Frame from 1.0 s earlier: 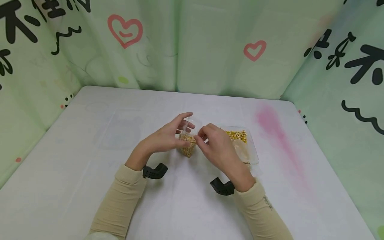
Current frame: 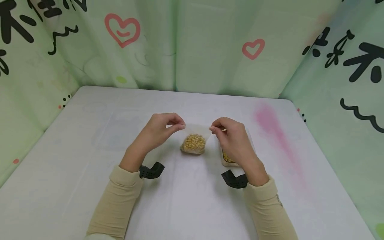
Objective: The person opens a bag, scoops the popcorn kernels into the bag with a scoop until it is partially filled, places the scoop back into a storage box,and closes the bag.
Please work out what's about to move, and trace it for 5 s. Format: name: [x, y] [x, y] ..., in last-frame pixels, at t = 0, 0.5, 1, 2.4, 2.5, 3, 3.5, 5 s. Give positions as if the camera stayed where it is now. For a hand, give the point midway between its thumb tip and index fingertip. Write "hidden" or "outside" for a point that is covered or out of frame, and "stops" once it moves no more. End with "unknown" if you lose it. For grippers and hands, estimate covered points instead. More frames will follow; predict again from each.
left hand: [189, 128] [188, 130] [190, 131] [196, 132] [197, 132] [198, 133] [201, 133] [197, 131]
right hand: [215, 129] [215, 133] [214, 131] [207, 133] [207, 133] [206, 134] [205, 133] [216, 132]

